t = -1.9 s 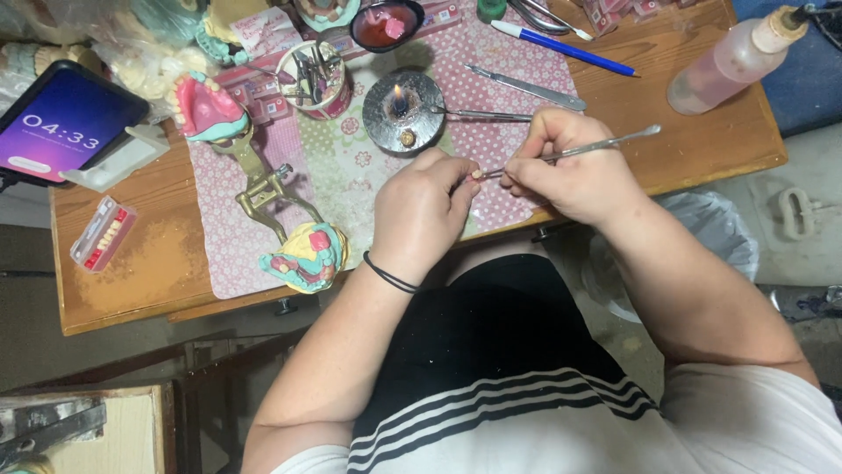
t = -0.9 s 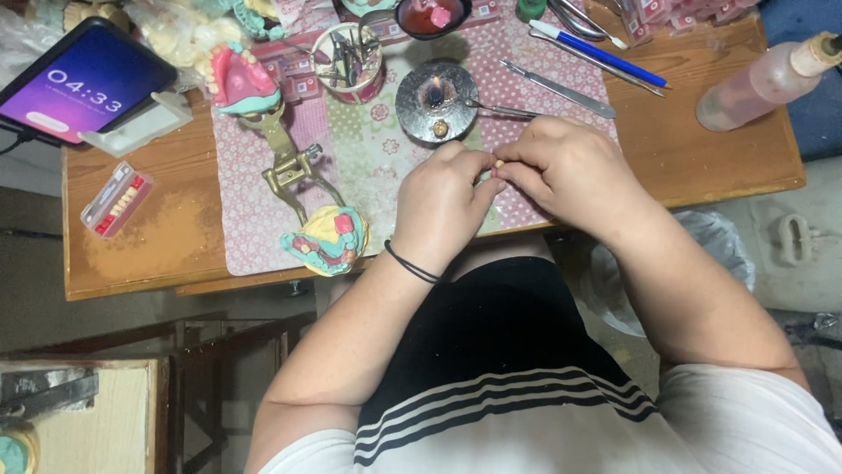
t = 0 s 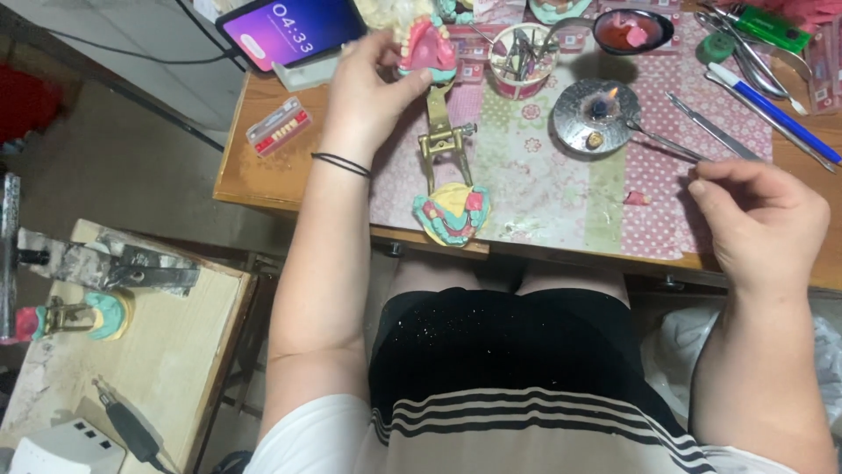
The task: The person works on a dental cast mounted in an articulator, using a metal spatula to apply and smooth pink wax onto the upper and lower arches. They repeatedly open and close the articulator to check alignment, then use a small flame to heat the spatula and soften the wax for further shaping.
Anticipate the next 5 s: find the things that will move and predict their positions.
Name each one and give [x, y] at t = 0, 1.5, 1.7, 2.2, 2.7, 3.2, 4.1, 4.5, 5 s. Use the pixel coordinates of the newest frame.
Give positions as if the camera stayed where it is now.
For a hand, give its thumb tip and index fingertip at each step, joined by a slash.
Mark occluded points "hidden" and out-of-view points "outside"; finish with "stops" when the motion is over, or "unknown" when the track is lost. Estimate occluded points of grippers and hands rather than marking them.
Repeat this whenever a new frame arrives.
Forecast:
brass articulator with dental casts: [443, 141] [484, 200] [491, 213] [485, 218] stops
metal wax spatula with pointed end: [682, 149] [781, 49] [757, 41] [733, 35] [750, 48] [725, 37] [635, 144] [631, 171] [736, 48]
left hand: [427, 74]/[391, 30] [518, 98]/[530, 76] [528, 119]/[536, 105] [524, 128]/[534, 119] stops
right hand: [692, 178]/[703, 168] [784, 36]/[770, 30] [784, 25]/[760, 26] [755, 22]/[736, 22] [765, 36]/[747, 34] [746, 34]/[730, 25] [651, 146]/[637, 137] [636, 176]/[620, 173] [755, 39]/[735, 36]

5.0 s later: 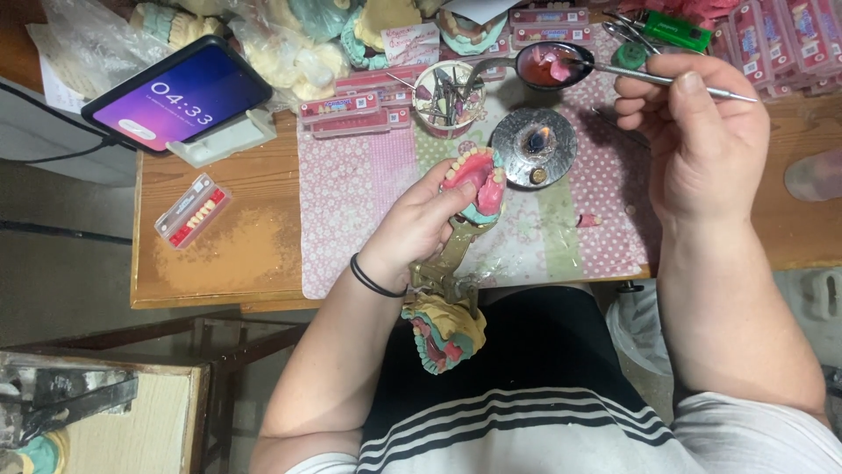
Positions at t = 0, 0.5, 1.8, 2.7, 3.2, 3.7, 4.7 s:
metal wax spatula with pointed end: [662, 80] [656, 73] [591, 212] [589, 220] [694, 112] [678, 101] [630, 151]
right hand: [681, 74]/[658, 66] [682, 69]/[657, 59] [605, 228]/[587, 215] [601, 234]/[583, 221] [694, 111]/[674, 99] [684, 103]/[671, 88] [645, 159]/[638, 146]

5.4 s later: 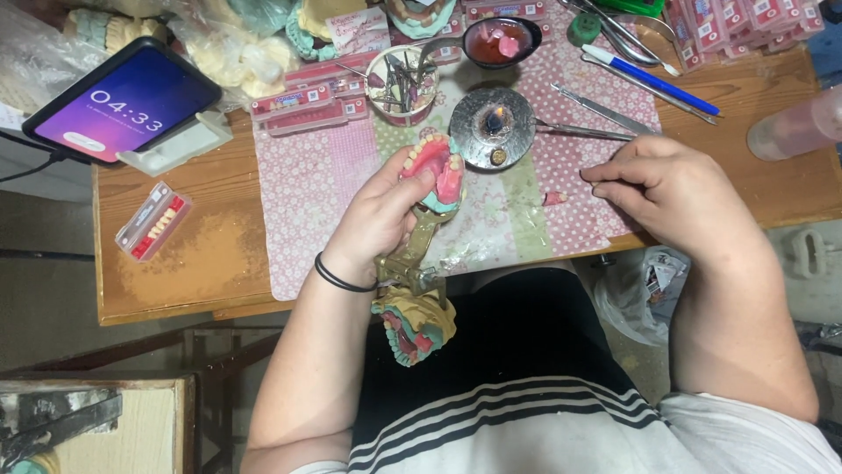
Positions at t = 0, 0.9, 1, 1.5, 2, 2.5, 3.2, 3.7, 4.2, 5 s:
brass articulator with dental casts: [409, 259] [362, 212] [353, 216] [343, 223] [342, 224] [345, 225] [348, 225] [345, 225] [353, 220] [366, 214]
small ivory denture tooth: [595, 186] [448, 186] [392, 172] [257, 128] [261, 135] [274, 135] [278, 138] [276, 137] [291, 125] hidden
left hand: [431, 171]/[439, 151] [295, 138]/[264, 99] [284, 145]/[251, 107] [281, 157]/[245, 111] [285, 157]/[245, 111] [284, 158]/[249, 112] [288, 159]/[252, 115] [288, 159]/[251, 115] [286, 152]/[254, 109] [290, 152]/[279, 107]
right hand: [597, 189]/[587, 178] [466, 182]/[474, 156] [408, 169]/[416, 136] [284, 127]/[287, 96] [290, 134]/[291, 106] [310, 122]/[307, 109] [311, 127]/[305, 119] [309, 127]/[304, 120] [384, 144]/[365, 112] [430, 325]/[414, 251]

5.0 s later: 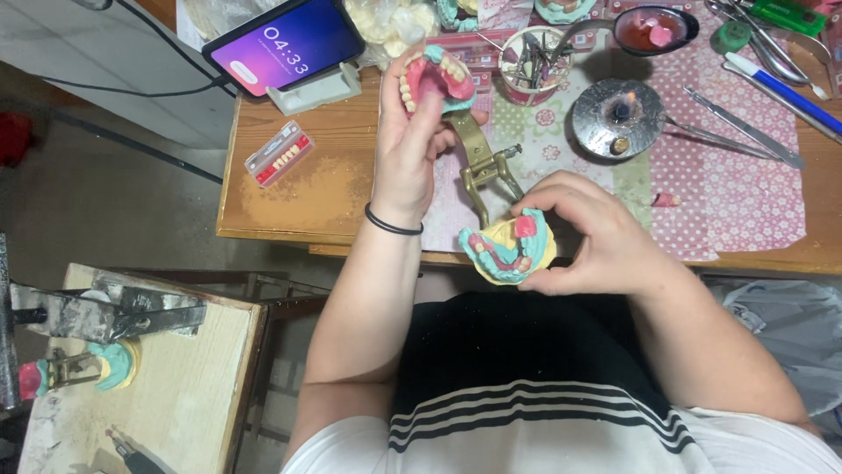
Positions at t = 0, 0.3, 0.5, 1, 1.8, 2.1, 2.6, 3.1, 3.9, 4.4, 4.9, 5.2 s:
brass articulator with dental casts: [483, 167] [508, 172] [508, 182] [516, 193] [517, 197] [517, 198] [515, 196] [514, 196] [518, 196] [518, 195] [527, 191] [530, 190]
left hand: [433, 95]/[424, 57] [441, 111]/[466, 85] [470, 165]/[487, 116] [495, 214]/[523, 161] [530, 249]/[524, 166] [529, 237]/[525, 166] [529, 234]/[523, 162] [533, 267]/[528, 158] [536, 232]/[534, 154] [543, 230]/[527, 155] [542, 237]/[526, 151] [545, 241]/[526, 153]
right hand: [518, 285]/[519, 212] [513, 274]/[525, 204] [506, 267]/[532, 198] [501, 255]/[540, 194] [508, 264]/[536, 190] [507, 263]/[533, 189] [510, 258]/[534, 187] [540, 248]/[538, 181] [546, 240]/[538, 178] [543, 245]/[541, 177] [527, 260]/[555, 178] [526, 261]/[551, 177]

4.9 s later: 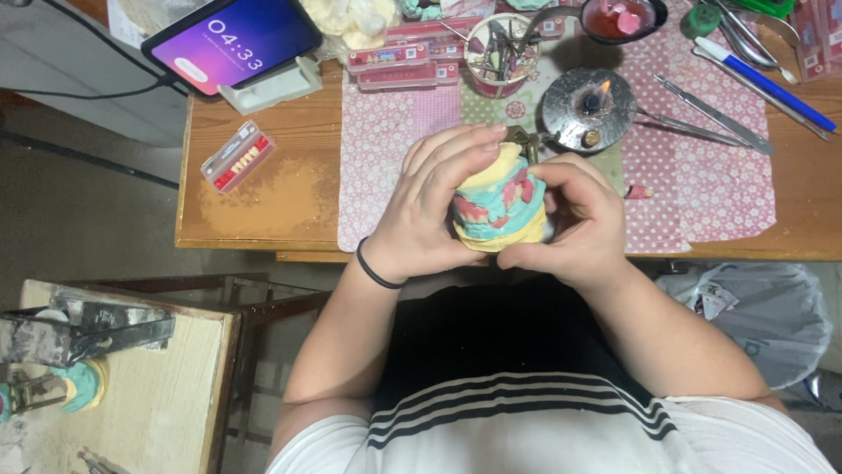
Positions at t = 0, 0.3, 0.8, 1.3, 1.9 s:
brass articulator with dental casts: [497, 194] [500, 192] [492, 194] [446, 147] [428, 126]
left hand: [515, 241]/[493, 153] [518, 245]/[493, 155] [453, 247]/[485, 154] [275, 146]/[372, 50] [302, 1]/outside
right hand: [501, 264]/[527, 177] [500, 265]/[523, 176] [488, 257]/[514, 182] [457, 262]/[468, 191] [419, 243]/[443, 182]

